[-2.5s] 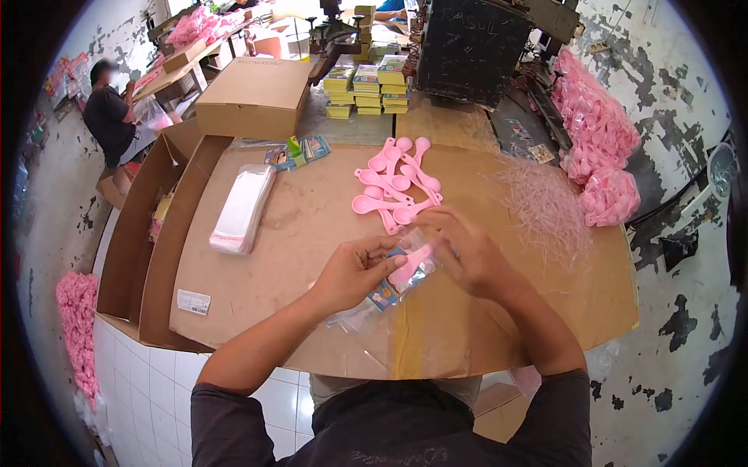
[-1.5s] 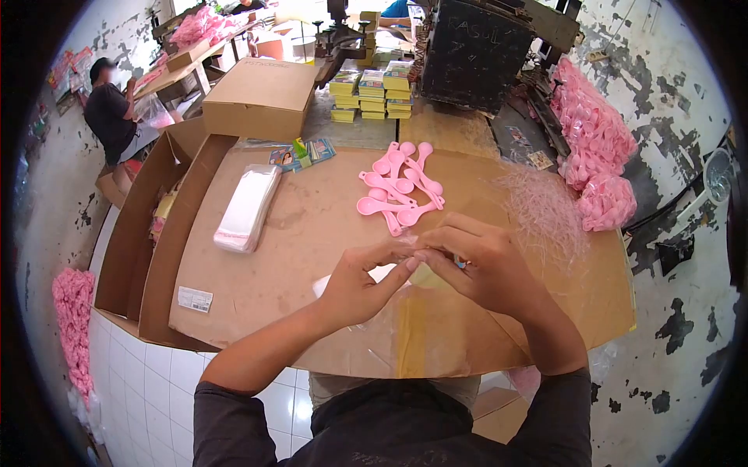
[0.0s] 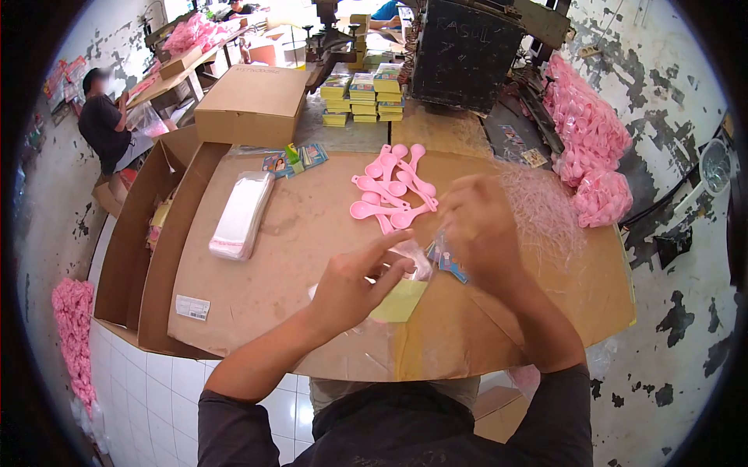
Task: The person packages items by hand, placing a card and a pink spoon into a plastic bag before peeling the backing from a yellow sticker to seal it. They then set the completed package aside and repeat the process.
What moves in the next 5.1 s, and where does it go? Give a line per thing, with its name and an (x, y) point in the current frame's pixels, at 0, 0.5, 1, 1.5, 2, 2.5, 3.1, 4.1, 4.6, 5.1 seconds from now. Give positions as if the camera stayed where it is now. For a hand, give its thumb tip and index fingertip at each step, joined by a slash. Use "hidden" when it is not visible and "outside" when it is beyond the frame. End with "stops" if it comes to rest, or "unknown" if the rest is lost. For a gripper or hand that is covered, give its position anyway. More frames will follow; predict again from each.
clear plastic bag: (400, 290) (399, 283) (413, 279) (415, 280) (416, 284) (413, 279) (310, 176) hidden hidden hidden
picture card with yellow back: (397, 301) (399, 289) (413, 281) (415, 283) (416, 287) (413, 278) (306, 171) hidden hidden hidden
pink plastic spoon: hidden hidden hidden (413, 308) (413, 315) (412, 308) (334, 210) hidden hidden hidden
picture card with yellow back: hidden hidden hidden hidden hidden hidden (459, 258) (425, 267) (443, 242) (441, 250)
left hand: (401, 266)/(402, 236) (390, 248)/(395, 229) (401, 252)/(406, 235) (398, 263)/(408, 252) (399, 265)/(407, 259) (395, 263)/(402, 249) (283, 190)/(288, 178) (380, 257)/(377, 246) (392, 257)/(391, 235) (400, 277)/(404, 247)
right hand: (443, 223)/(446, 213) (552, 198)/(558, 175) (426, 260)/(414, 244) (435, 260)/(426, 255) (436, 262)/(427, 259) (430, 273)/(417, 250) (461, 232)/(461, 213) (436, 264)/(428, 250) (450, 239)/(447, 225) (448, 244)/(444, 230)

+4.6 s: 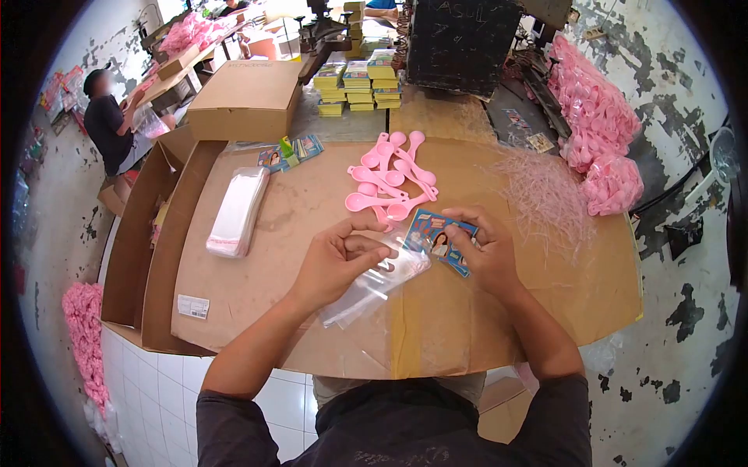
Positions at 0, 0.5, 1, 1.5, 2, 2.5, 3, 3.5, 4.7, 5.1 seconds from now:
clear plastic bag: (370, 278) (372, 287) (369, 291) (370, 297) (370, 285) (371, 283) (383, 285) (369, 289) (373, 299) (382, 274)
picture card with yellow back: (439, 235) (438, 243) (435, 246) (423, 273) (432, 233) (420, 254) (408, 271) (382, 275) (391, 303) (394, 297)
pink plastic spoon: (408, 207) (408, 207) (408, 207) (408, 207) (408, 207) (408, 207) (408, 207) (414, 195) (395, 291) (392, 270)
left hand: (385, 252)/(385, 228) (395, 273)/(399, 240) (398, 273)/(401, 242) (398, 274)/(401, 243) (392, 262)/(392, 235) (392, 264)/(391, 233) (399, 277)/(403, 243) (389, 257)/(393, 234) (388, 265)/(399, 235) (394, 273)/(405, 237)
right hand: (447, 232)/(443, 217) (445, 237)/(440, 222) (447, 238)/(441, 224) (426, 261)/(418, 250) (453, 229)/(449, 222) (447, 243)/(443, 236) (430, 260)/(429, 250) (433, 185)/(434, 177) (414, 266)/(400, 253) (412, 250)/(412, 238)

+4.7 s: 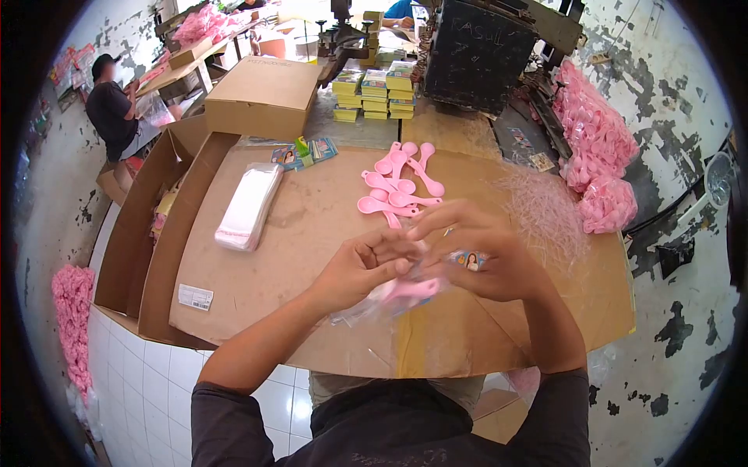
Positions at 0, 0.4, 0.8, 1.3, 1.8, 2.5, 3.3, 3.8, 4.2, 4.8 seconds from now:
clear plastic bag: (403, 290) (415, 265) (416, 280) (405, 289) (407, 281) (410, 277) stops
picture card with yellow back: (408, 299) (412, 294) (416, 288) (404, 297) (406, 291) (410, 282) (417, 277) stops
pink plastic spoon: (411, 288) (410, 268) hidden hidden hidden hidden hidden (412, 307) stops
left hand: (405, 264)/(415, 237) (413, 271)/(424, 239) (410, 258)/(425, 245) (403, 267)/(405, 240) (403, 264)/(409, 240) (397, 241)/(400, 223) (401, 251)/(409, 241) (390, 239)/(405, 239) (395, 249)/(405, 241) (393, 246)/(403, 237)
right hand: (435, 263)/(425, 250) (434, 249)/(435, 238) (432, 246)/(429, 231) (421, 252)/(422, 231) (480, 209)/(476, 209) (444, 265)/(433, 238) (438, 251)/(430, 245) (443, 251)/(432, 247) (436, 257)/(428, 249) (429, 267)/(418, 239)

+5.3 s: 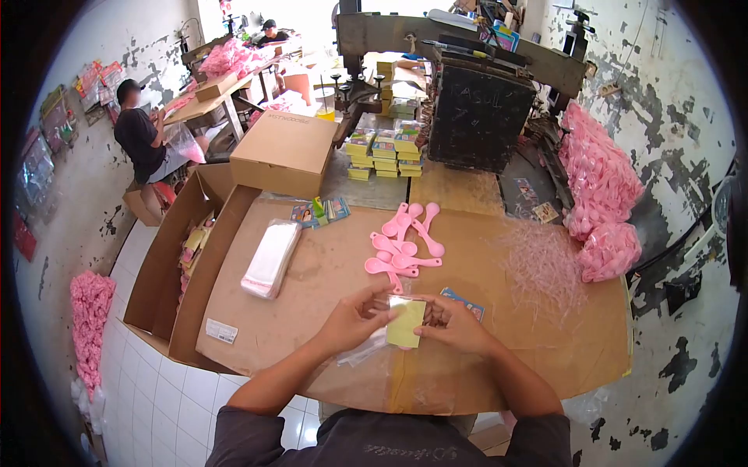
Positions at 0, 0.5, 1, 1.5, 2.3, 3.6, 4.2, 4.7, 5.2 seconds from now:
clear plastic bag: (404, 323) (297, 288) hidden hidden hidden hidden hidden hidden hidden
picture card with yellow back: (404, 323) (295, 283) hidden hidden hidden hidden hidden hidden hidden
pink plastic spoon: (357, 338) (313, 317) hidden hidden hidden hidden hidden hidden hidden
picture card with yellow back: (460, 315) (460, 315) (460, 315) (459, 307) (433, 300) (419, 320) (403, 315) (388, 331) (386, 325)
pink plastic spoon: (414, 262) (414, 262) (414, 262) (414, 262) (414, 262) (414, 262) (414, 262) (412, 262) (431, 288)
left hand: (393, 310)/(395, 291) (279, 290)/(282, 285) (364, 309)/(360, 290) (387, 305)/(384, 296) (389, 305)/(390, 287) (399, 322)/(402, 304) (399, 327)/(400, 297) (398, 320)/(401, 297) (398, 316)/(401, 298)
right hand: (417, 332)/(410, 300) (425, 326)/(415, 302) (466, 298)/(469, 280) (463, 308)/(464, 296) (445, 305)/(436, 289) (431, 318)/(426, 297) (416, 314)/(416, 306) (423, 268)/(419, 257) (440, 287)/(436, 282)

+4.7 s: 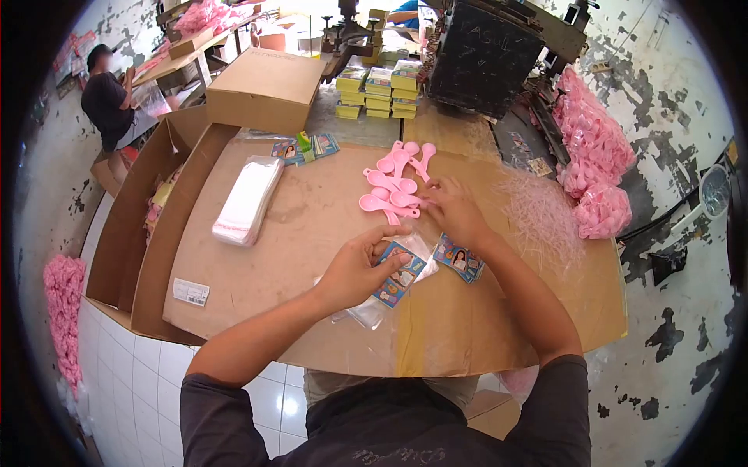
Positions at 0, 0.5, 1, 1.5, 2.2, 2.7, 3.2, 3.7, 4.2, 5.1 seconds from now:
clear plastic bag: (388, 284) (388, 279) (400, 295) (414, 279) (402, 285) (399, 276) (404, 271) (407, 273) (419, 273) (422, 270)
picture card with yellow back: (396, 274) (394, 267) (409, 290) (407, 289) (404, 287) (399, 278) (404, 276) (407, 277) (419, 275) (422, 272)
pink plastic spoon: (413, 201) (444, 223) (408, 282) (422, 294) (394, 313) (384, 309) (405, 302) (409, 305) (419, 304) (421, 299)
left hand: (410, 258)/(410, 233) (409, 254)/(410, 235) (418, 271)/(427, 257) (415, 289)/(423, 238) (402, 263)/(408, 233) (397, 251)/(406, 232) (397, 239)/(406, 218) (398, 237)/(402, 213) (405, 245)/(410, 237) (406, 250)/(414, 241)
right hand: (428, 205)/(423, 193) (459, 219)/(453, 214) (439, 255)/(398, 240) (444, 257)/(442, 249) (425, 241)/(418, 230) (492, 196)/(492, 197) (541, 210)/(545, 185) (426, 260)/(416, 242) (437, 251)/(428, 243) (440, 249)/(431, 242)

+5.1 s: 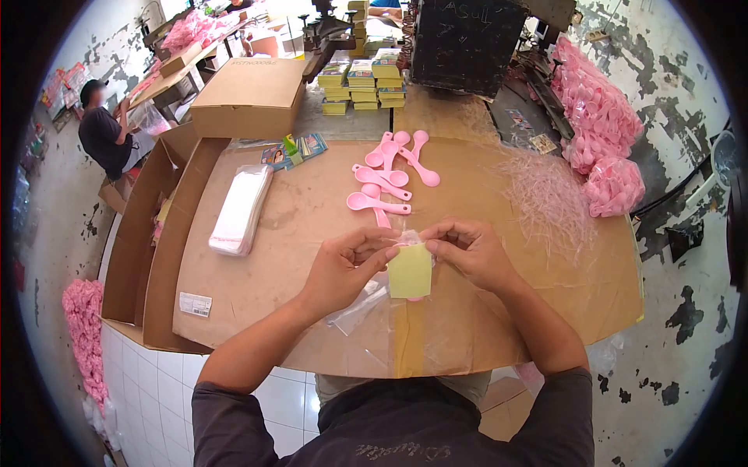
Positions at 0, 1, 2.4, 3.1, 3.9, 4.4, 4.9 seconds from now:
clear plastic bag: hidden hidden (378, 276) (371, 279) (370, 289) stops
picture card with yellow back: hidden hidden (460, 245) (440, 240) (440, 239) (434, 248) (429, 262)
left hand: (391, 249)/(399, 238) (391, 256)/(399, 243) (380, 257)/(375, 232) (384, 247)/(384, 234) (394, 268)/(399, 241) (396, 270)/(402, 243) (394, 270)/(398, 232)
right hand: (429, 245)/(420, 238) (432, 248)/(422, 239) (469, 254)/(467, 228) (446, 241)/(443, 220) (448, 234)/(443, 215) (443, 245)/(436, 227) (440, 259)/(425, 246)

